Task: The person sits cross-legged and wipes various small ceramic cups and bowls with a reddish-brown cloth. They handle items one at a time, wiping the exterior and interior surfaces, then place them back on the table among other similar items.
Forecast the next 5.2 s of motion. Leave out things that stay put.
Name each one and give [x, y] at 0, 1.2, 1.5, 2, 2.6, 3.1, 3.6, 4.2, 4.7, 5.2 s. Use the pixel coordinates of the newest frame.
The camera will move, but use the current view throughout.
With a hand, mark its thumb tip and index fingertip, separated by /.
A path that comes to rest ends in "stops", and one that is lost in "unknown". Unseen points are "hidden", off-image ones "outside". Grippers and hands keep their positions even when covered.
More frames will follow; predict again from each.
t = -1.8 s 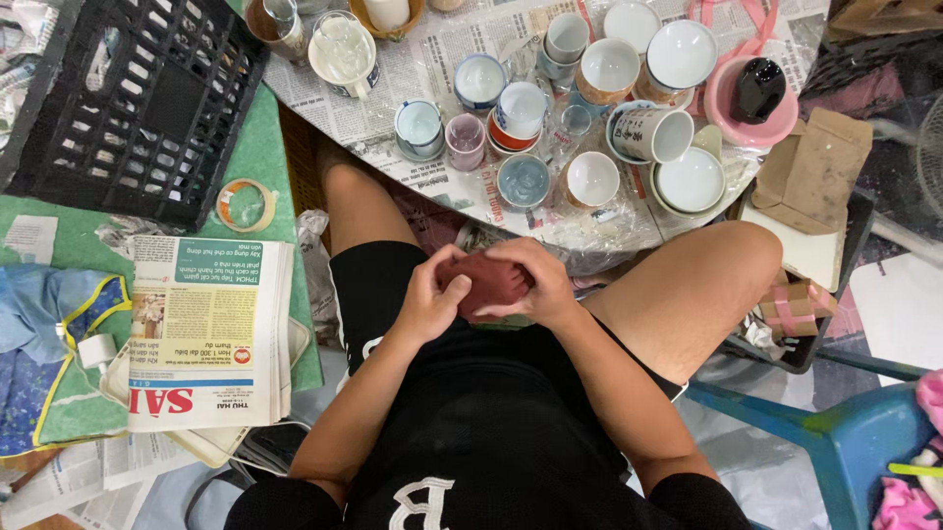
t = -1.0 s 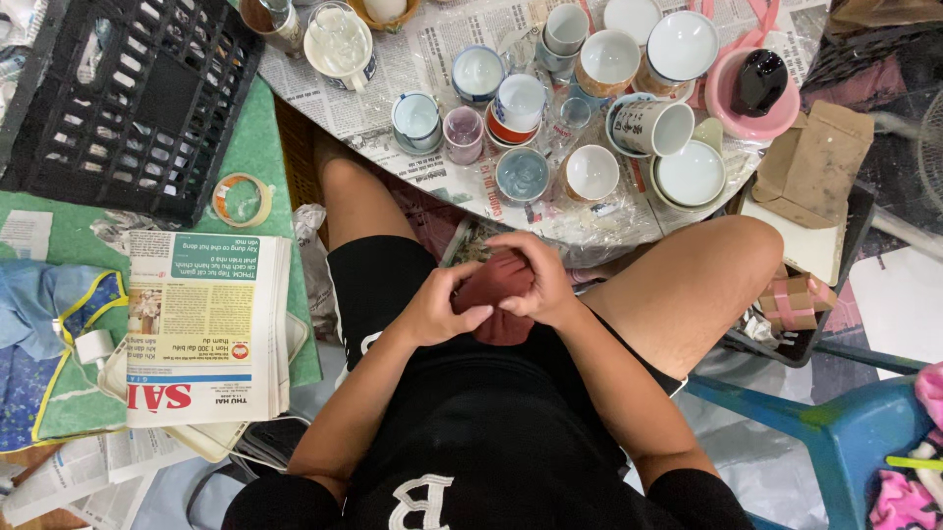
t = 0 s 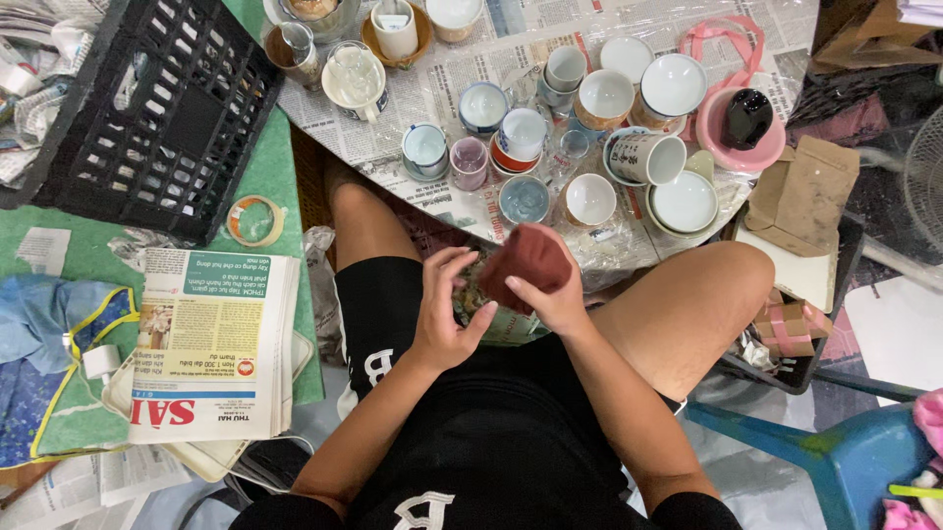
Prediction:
reddish-brown cloth: [526, 268] [491, 284] [493, 277] [493, 278] [489, 281] [482, 285] [480, 287] [491, 286] [490, 285] [508, 274]
left hand: [495, 304]/[472, 251] [498, 303]/[462, 244] [500, 299]/[469, 244] [498, 304]/[468, 243] [499, 304]/[469, 244] [492, 306]/[467, 251] [493, 303]/[464, 249] [501, 316]/[474, 246] [503, 310]/[461, 243] [444, 266]/[440, 234]
right hand: [511, 282]/[523, 230] [492, 294]/[486, 269] [489, 293]/[497, 246] [490, 295]/[492, 246] [490, 296]/[492, 256] [476, 305]/[483, 257] [477, 303]/[484, 273] [479, 312]/[484, 283] [485, 291]/[511, 296] [508, 271]/[510, 265]

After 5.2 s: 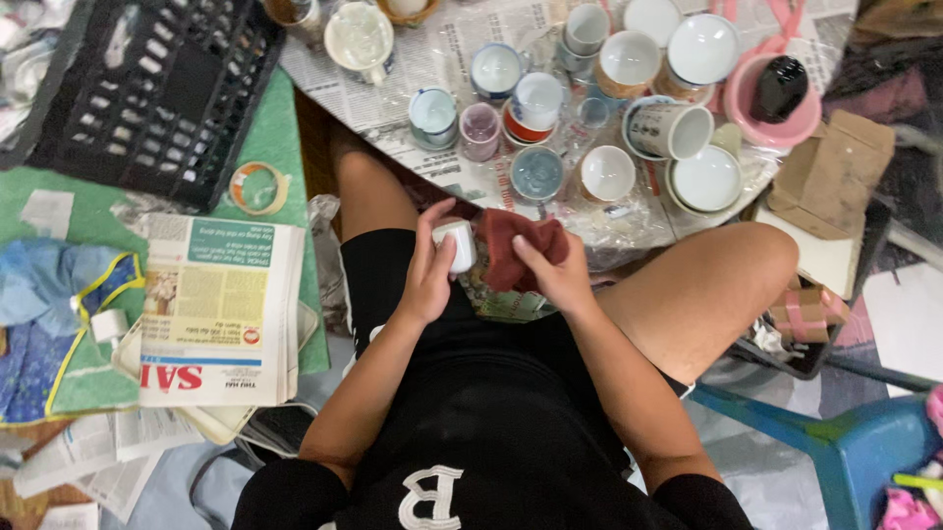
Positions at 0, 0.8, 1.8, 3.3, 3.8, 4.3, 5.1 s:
reddish-brown cloth: [519, 247] [482, 267] [489, 248] [521, 263] [498, 202] [513, 254] [542, 254]
small plain white cup: [455, 246] [305, 69] [325, 62] stops
white cup with blue stripes: [432, 113] [432, 113] [432, 113] [451, 245] [457, 233] [463, 224] [446, 207]
left hand: [452, 237]/[449, 203] [329, 73]/[290, 54] [347, 86]/[312, 58] [414, 245]/[482, 217] [419, 226]/[480, 209] [438, 208]/[475, 211] [426, 206]/[455, 175]
right hand: [519, 244]/[521, 238] [480, 271]/[479, 247] [495, 248]/[492, 226] [547, 228]/[540, 222] [494, 246]/[513, 217] [528, 232]/[537, 238] [584, 211]/[562, 228]

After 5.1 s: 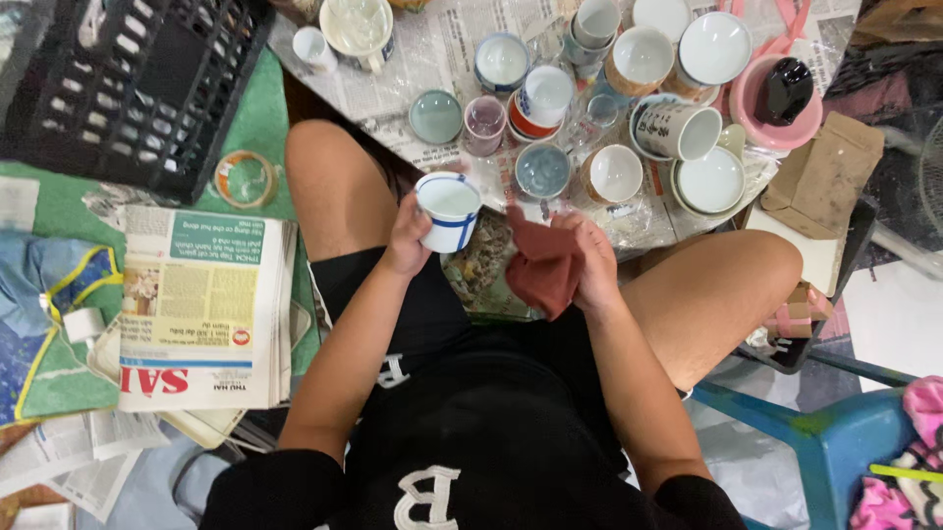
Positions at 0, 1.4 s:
reddish-brown cloth: [544, 264] [507, 276]
white cup with blue stripes: [446, 212] [497, 249]
left hand: [428, 213]/[457, 180] [490, 240]/[504, 229]
right hand: [589, 221]/[565, 238] [528, 290]/[501, 268]

